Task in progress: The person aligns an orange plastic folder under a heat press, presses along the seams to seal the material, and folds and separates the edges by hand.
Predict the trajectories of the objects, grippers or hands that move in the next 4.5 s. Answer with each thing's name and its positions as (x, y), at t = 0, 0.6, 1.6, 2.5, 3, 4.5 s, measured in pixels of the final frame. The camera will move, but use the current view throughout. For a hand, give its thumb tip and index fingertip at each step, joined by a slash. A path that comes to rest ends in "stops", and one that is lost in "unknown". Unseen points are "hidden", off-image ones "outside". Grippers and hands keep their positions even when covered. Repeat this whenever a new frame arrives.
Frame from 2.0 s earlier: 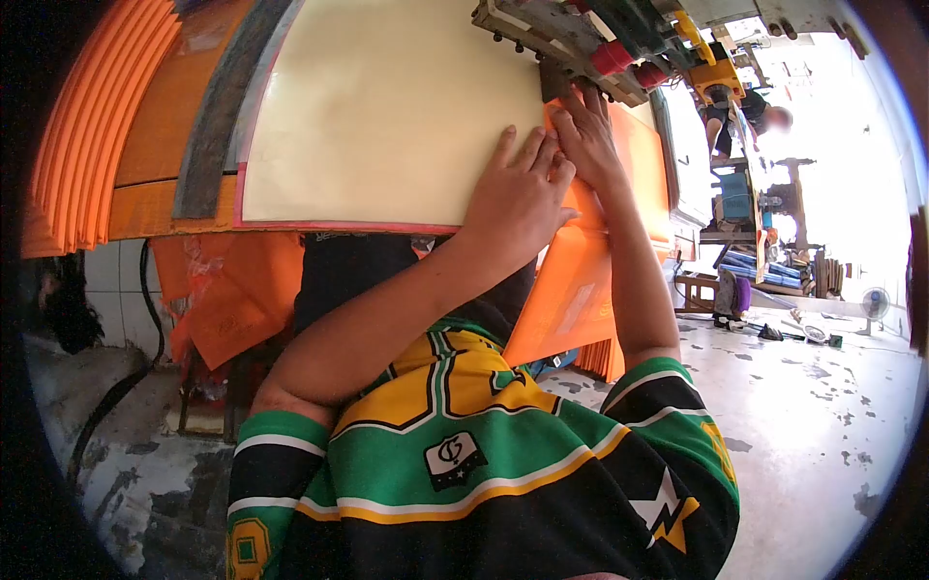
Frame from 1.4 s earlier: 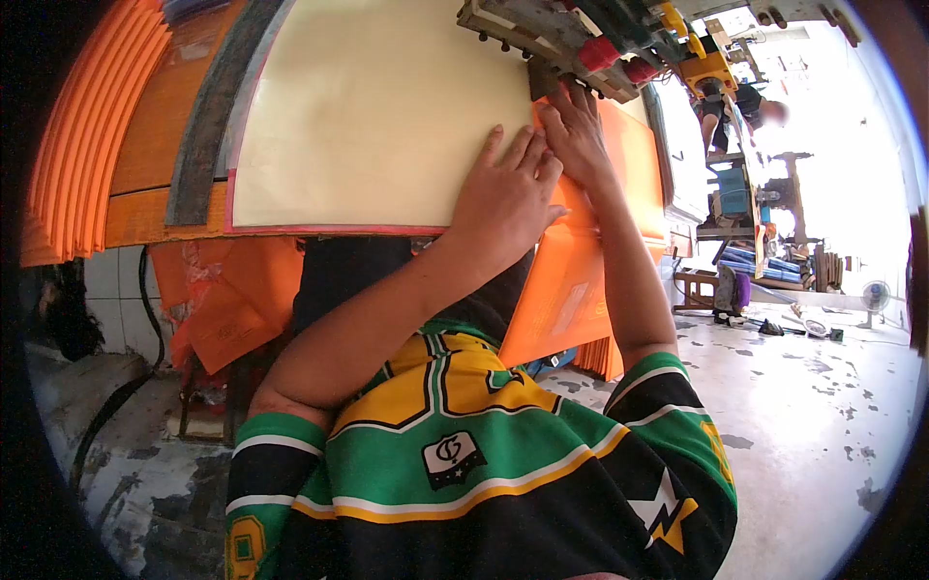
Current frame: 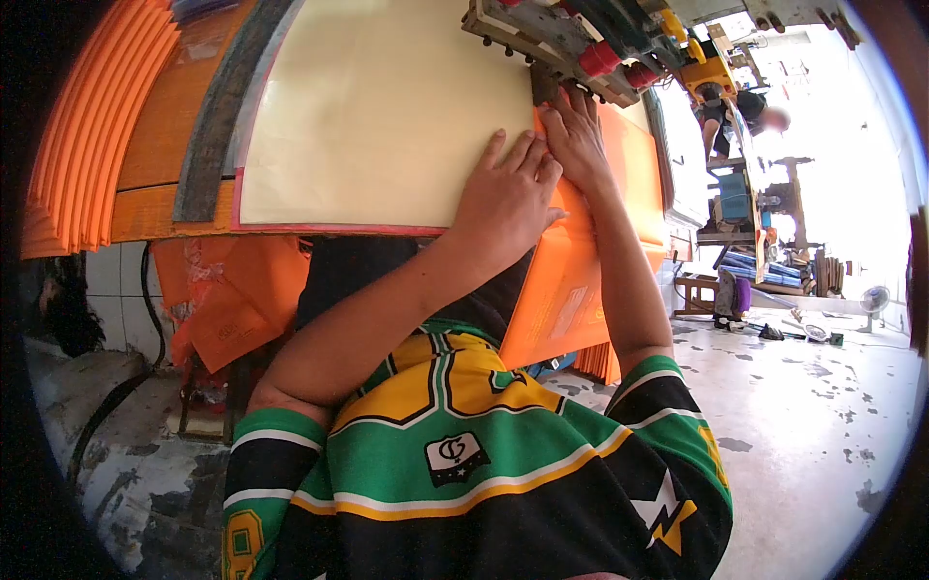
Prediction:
orange plastic folder: (594, 233) (595, 231) (594, 233) (592, 235) (602, 237) (629, 244)
left hand: (557, 209)/(547, 157) (555, 213)/(548, 157) (556, 213)/(547, 155) (552, 211)/(543, 158) (552, 223)/(553, 176) (549, 226)/(560, 200)
right hand: (542, 112)/(548, 87) (540, 119)/(541, 91) (543, 110)/(546, 86) (559, 139)/(555, 111) (568, 154)/(565, 122) (571, 190)/(570, 160)

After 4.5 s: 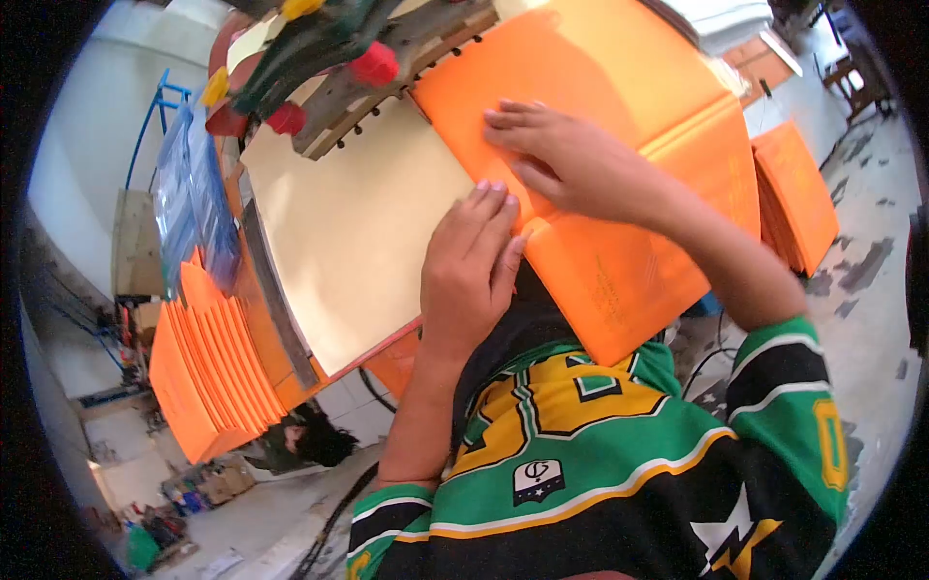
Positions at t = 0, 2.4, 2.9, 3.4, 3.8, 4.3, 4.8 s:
orange plastic folder: (646, 154) (594, 184) stops
right hand: (515, 168)/(492, 138) (514, 174)/(508, 158) stops

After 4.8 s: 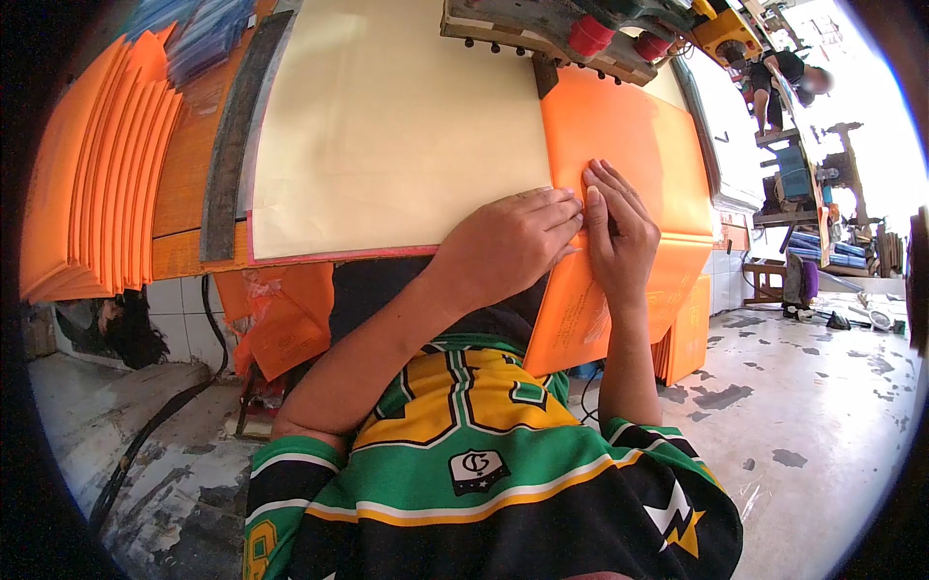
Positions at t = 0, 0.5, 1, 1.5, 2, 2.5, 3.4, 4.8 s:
orange plastic folder: (643, 236) (642, 237) (638, 236) (629, 234) stops
left hand: (564, 251)/(574, 216) (578, 243)/(578, 187) (576, 232)/(567, 174) (569, 220)/(566, 174) stops
right hand: (593, 189)/(589, 175) (593, 190)/(589, 174) (606, 186)/(596, 167) (560, 114)/(558, 78) (557, 107)/(556, 75) stops

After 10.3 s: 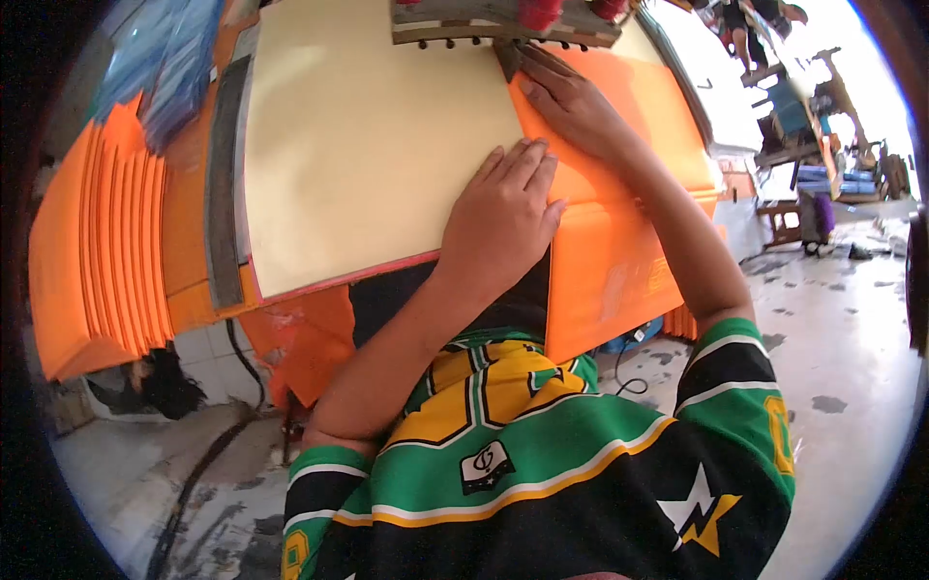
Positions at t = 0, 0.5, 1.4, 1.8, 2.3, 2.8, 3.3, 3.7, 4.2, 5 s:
left hand: (560, 203)/(549, 159) (563, 224)/(554, 155) (525, 246)/(561, 160) (533, 235)/(566, 157) stops

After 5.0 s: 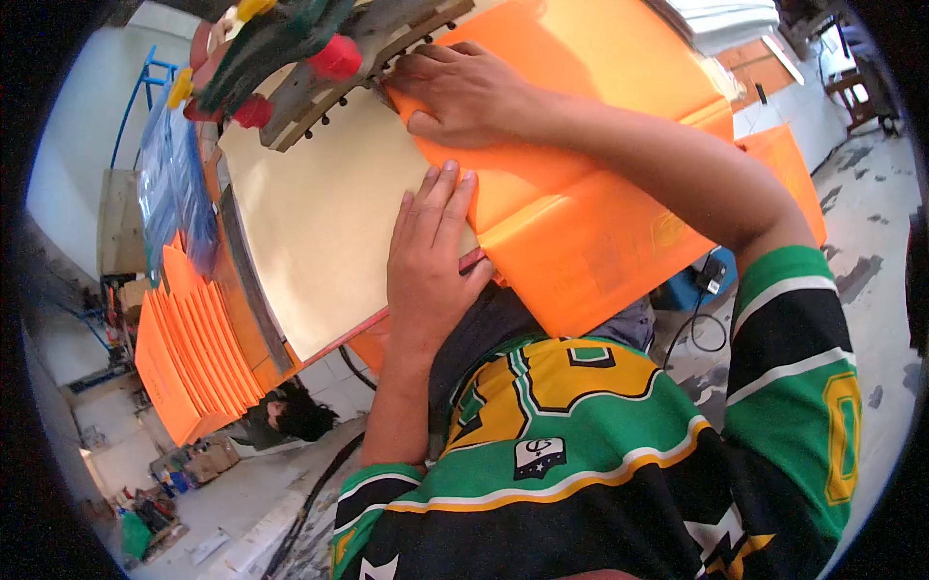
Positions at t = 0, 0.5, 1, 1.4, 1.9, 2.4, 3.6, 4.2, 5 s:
orange plastic folder: (610, 165) (574, 182) (563, 184) (563, 181) (559, 184) (559, 182) (559, 182) (585, 166) (549, 189)
right hand: (417, 112)/(390, 76) (416, 112)/(391, 77) (418, 111)/(398, 77) (423, 108)/(404, 73) (424, 110)/(401, 73) (426, 108)/(409, 70) (425, 107)/(411, 67) (422, 108)/(407, 66) (407, 115)/(397, 84)

